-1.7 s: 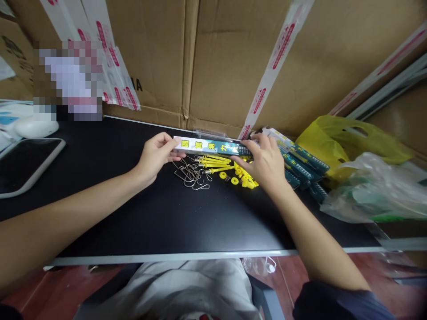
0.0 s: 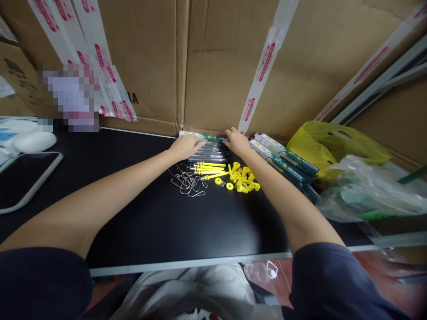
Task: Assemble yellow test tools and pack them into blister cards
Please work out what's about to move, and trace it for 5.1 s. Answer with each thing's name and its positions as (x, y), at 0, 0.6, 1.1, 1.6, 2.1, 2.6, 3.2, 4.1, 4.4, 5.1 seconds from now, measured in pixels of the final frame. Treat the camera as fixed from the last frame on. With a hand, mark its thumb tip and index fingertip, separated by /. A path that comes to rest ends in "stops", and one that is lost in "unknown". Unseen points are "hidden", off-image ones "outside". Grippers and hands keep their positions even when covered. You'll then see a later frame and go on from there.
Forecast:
yellow rod with metal spring: (213, 176) (209, 177) (206, 180) (200, 181) (200, 188) (197, 183) (199, 186) (197, 189) stops
yellow round cap: (218, 181) (218, 181) (218, 181) (218, 181) (218, 181) (218, 181) (211, 183) (206, 189) (203, 191) (197, 191)
left hand: (204, 143)/(203, 144) (194, 182)/(197, 179) (198, 186)/(200, 178) (193, 183)/(194, 184) (195, 190)/(200, 188) (191, 186)/(195, 184) (193, 189)/(197, 187) (195, 191)/(197, 190) (196, 194)/(195, 192) (199, 195)/(197, 190)
right hand: (224, 142)/(223, 136) (220, 176)/(219, 176) (214, 176)/(215, 176) (211, 182)/(213, 181) (210, 185)/(209, 180) (215, 185)/(220, 180) (214, 186)/(213, 185) (206, 193)/(206, 188) (203, 196)/(204, 191) (203, 199)/(202, 188)

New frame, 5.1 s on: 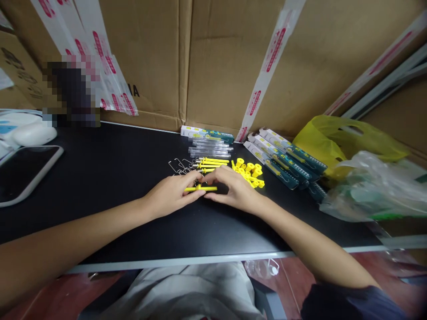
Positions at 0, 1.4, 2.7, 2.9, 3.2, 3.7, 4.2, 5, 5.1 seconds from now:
yellow rod with metal spring: (199, 188) (192, 178) (196, 184) (198, 187) (201, 192) (203, 181) (200, 184) stops
metal wire hook: (201, 190) (201, 190) (208, 195) (210, 194) (212, 195) (211, 183) (208, 183) (205, 182) (205, 182)
left hand: (202, 191)/(200, 186) (196, 180)/(193, 185) (194, 188)/(193, 189) (197, 191)/(195, 191) (199, 195)/(200, 192) (202, 183)/(199, 191) (198, 187)/(203, 186) (196, 187)/(201, 195) (198, 187)/(201, 195)
right hand: (206, 195)/(205, 184) (207, 191)/(206, 188) (217, 193)/(220, 195) (222, 198)/(222, 199) (219, 198)/(217, 197) (210, 183)/(217, 184) (208, 184)/(214, 184) (209, 187)/(211, 188) (209, 187)/(212, 188)

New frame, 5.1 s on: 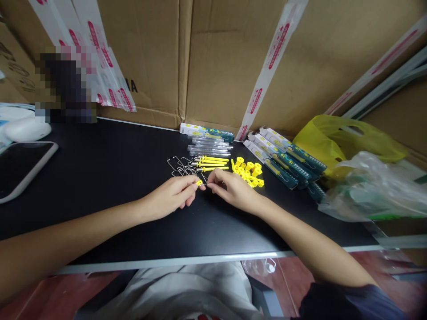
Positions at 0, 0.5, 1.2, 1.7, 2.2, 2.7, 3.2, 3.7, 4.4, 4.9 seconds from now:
left hand: (198, 186)/(200, 194) (198, 185)/(201, 194) (198, 185)/(199, 195) (197, 186)/(196, 197) (197, 185)/(196, 196) (196, 185)/(195, 196) (194, 188)/(192, 199) (196, 188)/(191, 197) (194, 187)/(191, 194) (194, 189)/(190, 198)

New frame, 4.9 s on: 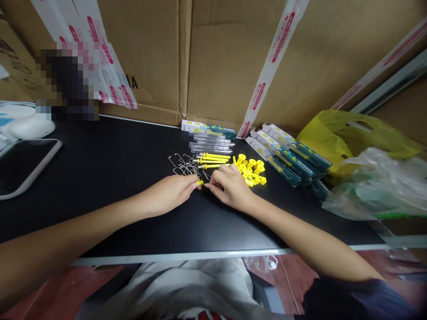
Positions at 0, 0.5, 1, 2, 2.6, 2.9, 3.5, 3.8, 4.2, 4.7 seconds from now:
left hand: (195, 186)/(191, 194) (196, 187)/(195, 194) (198, 185)/(198, 193) (196, 185)/(196, 193) (200, 184)/(199, 192) (199, 185)/(201, 188) (199, 181)/(199, 183) (201, 182)/(199, 186) (202, 182)/(201, 186) (209, 184)/(202, 190)

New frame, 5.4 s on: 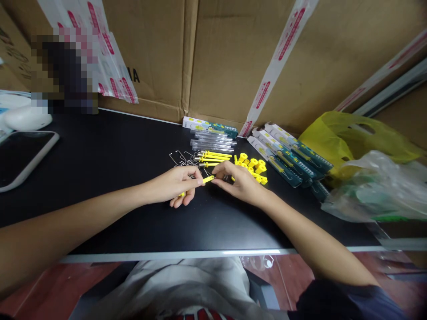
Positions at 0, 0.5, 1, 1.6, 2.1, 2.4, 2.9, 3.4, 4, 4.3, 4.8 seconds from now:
yellow rod with metal spring: (200, 183) (197, 168) (196, 159) (191, 156) (193, 155) (192, 158) (190, 158) (193, 170) (195, 170) (195, 171) (200, 171)
yellow round cap: hidden (191, 167) (201, 160) (205, 177) (200, 179) (195, 181) (189, 182) (187, 187) (179, 192) (176, 194) hidden
metal wire hook: (213, 177) (216, 174) (213, 175) (207, 184) (204, 188) (198, 190) (181, 195) (175, 200) (168, 206) (167, 206) hidden
yellow plastic adjusting stem: hidden hidden hidden hidden hidden hidden hidden hidden hidden (249, 166) (221, 169)
left hand: (208, 182)/(201, 185) (197, 156)/(197, 161) (205, 163)/(203, 158) (205, 168)/(202, 157) (202, 161)/(194, 144) (200, 160)/(194, 142) (196, 155)/(194, 143) (200, 165)/(199, 157) (202, 173)/(203, 159) (201, 174)/(203, 164) (205, 173)/(207, 172)
right hand: (213, 181)/(213, 179) (216, 174)/(217, 171) (214, 174)/(218, 171) (208, 186)/(212, 184) (205, 190)/(207, 189) (202, 194)/(205, 192) (201, 196)/(205, 189) (245, 165)/(243, 166) (251, 171)/(249, 171) (246, 167)/(246, 167) (220, 174)/(224, 171)

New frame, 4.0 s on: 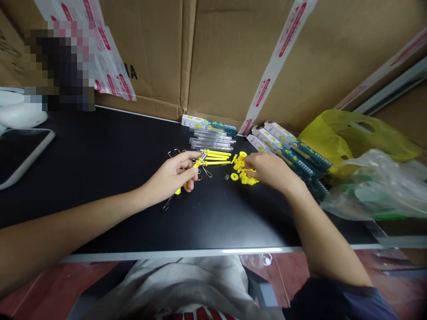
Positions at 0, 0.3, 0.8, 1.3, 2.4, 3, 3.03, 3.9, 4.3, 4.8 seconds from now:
yellow rod with metal spring: (193, 169) (194, 170) (199, 170) (197, 175) (193, 178) (194, 176) (194, 176) (194, 176) (191, 179) (193, 182)
yellow plastic adjusting stem: hidden (248, 164) (220, 167) (218, 171) (214, 171) (213, 172) (213, 172) (211, 174) (215, 182) (215, 185)
left hand: (201, 171)/(202, 157) (200, 172)/(202, 162) (204, 171)/(206, 171) (206, 177)/(205, 176) (205, 177)/(203, 177) (205, 176)/(201, 178) (205, 176)/(201, 179) (205, 177)/(197, 185) (203, 179)/(194, 189) (202, 182)/(194, 187)
right hand: (250, 170)/(249, 169) (245, 165)/(245, 166) (219, 172)/(223, 169) (220, 165)/(220, 172) (216, 168)/(216, 175) (214, 172)/(217, 178) (214, 172)/(217, 179) (211, 171)/(216, 178) (209, 172)/(211, 180) (207, 174)/(211, 183)

